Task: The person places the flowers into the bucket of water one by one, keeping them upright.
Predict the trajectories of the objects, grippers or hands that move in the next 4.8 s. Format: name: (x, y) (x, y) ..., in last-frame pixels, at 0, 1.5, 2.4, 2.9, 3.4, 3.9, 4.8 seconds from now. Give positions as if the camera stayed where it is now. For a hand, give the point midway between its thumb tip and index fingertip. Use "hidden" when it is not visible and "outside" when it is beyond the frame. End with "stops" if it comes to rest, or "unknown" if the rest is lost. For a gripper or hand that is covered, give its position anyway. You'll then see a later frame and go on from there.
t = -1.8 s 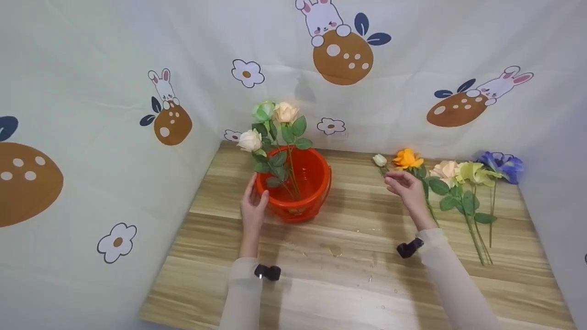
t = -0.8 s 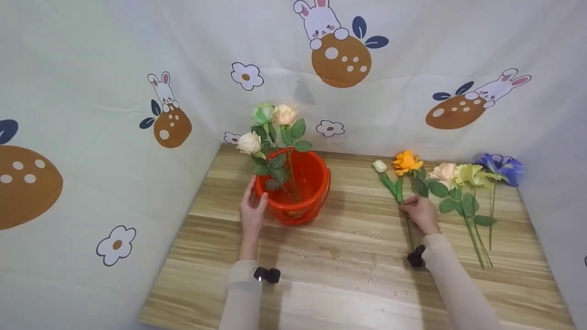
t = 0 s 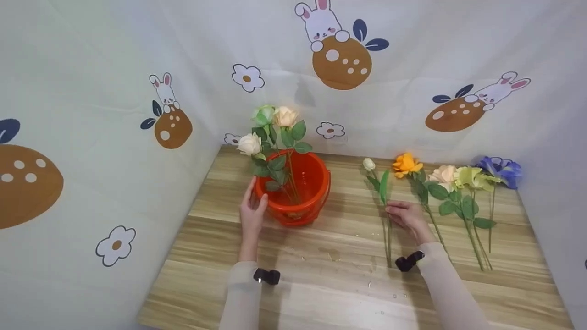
white tulip: (382, 193) (357, 133) (305, 148) (300, 152) stops
right hand: (381, 208) (353, 153) (303, 164) (302, 171) (318, 168) (381, 169) (436, 199)

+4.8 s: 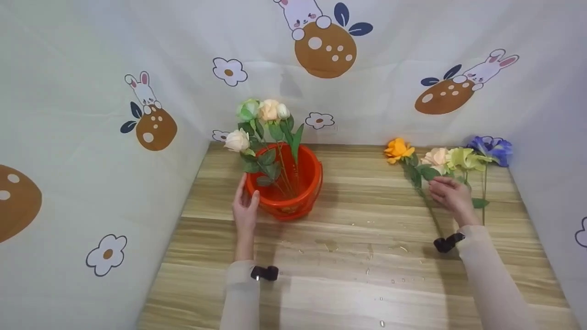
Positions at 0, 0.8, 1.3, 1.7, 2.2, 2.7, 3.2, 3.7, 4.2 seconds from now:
orange rose: (415, 178) (414, 179) (403, 178) (396, 176) (390, 173) (387, 166) (381, 157) (370, 142) (358, 123)
right hand: (429, 183) (418, 202) (407, 198) (399, 195) (387, 195) (382, 191) (376, 183) (365, 170) (352, 153)

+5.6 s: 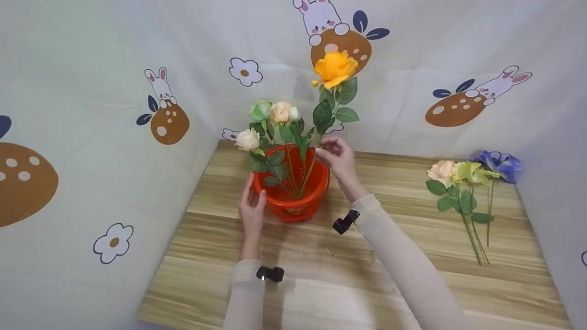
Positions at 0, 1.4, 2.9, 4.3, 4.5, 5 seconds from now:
orange rose: (323, 123) (303, 146) stops
peach rose: (459, 202) (459, 202) (459, 202) (446, 202) (438, 200) (428, 184)
right hand: (314, 149) (306, 161) (469, 205) (446, 228) (441, 225) (424, 208)

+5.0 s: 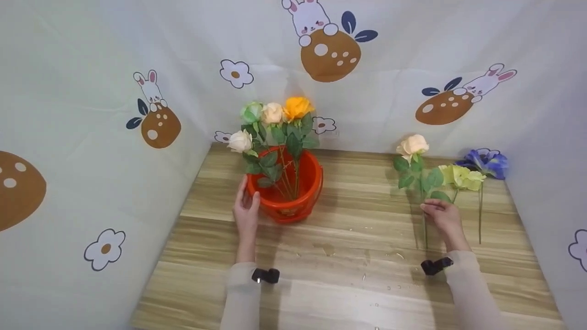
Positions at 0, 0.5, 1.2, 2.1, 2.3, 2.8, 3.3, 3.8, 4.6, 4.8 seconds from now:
peach rose: (420, 182) (388, 156) (332, 128) (279, 142) (272, 146) (273, 154) stops
right hand: (417, 206) (385, 183) (330, 157) (277, 170) (274, 175) (274, 180) (290, 161) (350, 154) (427, 180) (438, 186)

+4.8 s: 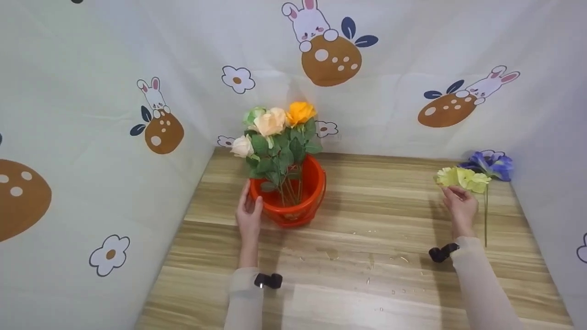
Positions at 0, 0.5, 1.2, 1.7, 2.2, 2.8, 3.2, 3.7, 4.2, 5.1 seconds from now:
yellow-green iris: (462, 186) (462, 186) (452, 191) (454, 188) (444, 168) (417, 136) (391, 126) (360, 121) (321, 141) (310, 146)
right hand: (442, 190) (460, 200) (445, 203) (444, 198) (432, 180) (402, 149) (375, 138) (341, 132) (310, 150) (360, 159)

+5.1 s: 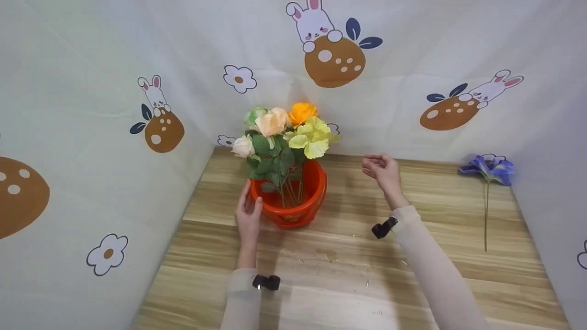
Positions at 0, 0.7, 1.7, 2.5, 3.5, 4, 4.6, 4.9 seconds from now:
blue iris: (488, 179) (488, 179) (488, 179) hidden (447, 172) (424, 153) (374, 118) (352, 105)
right hand: (361, 161) (430, 173) (489, 192) unknown

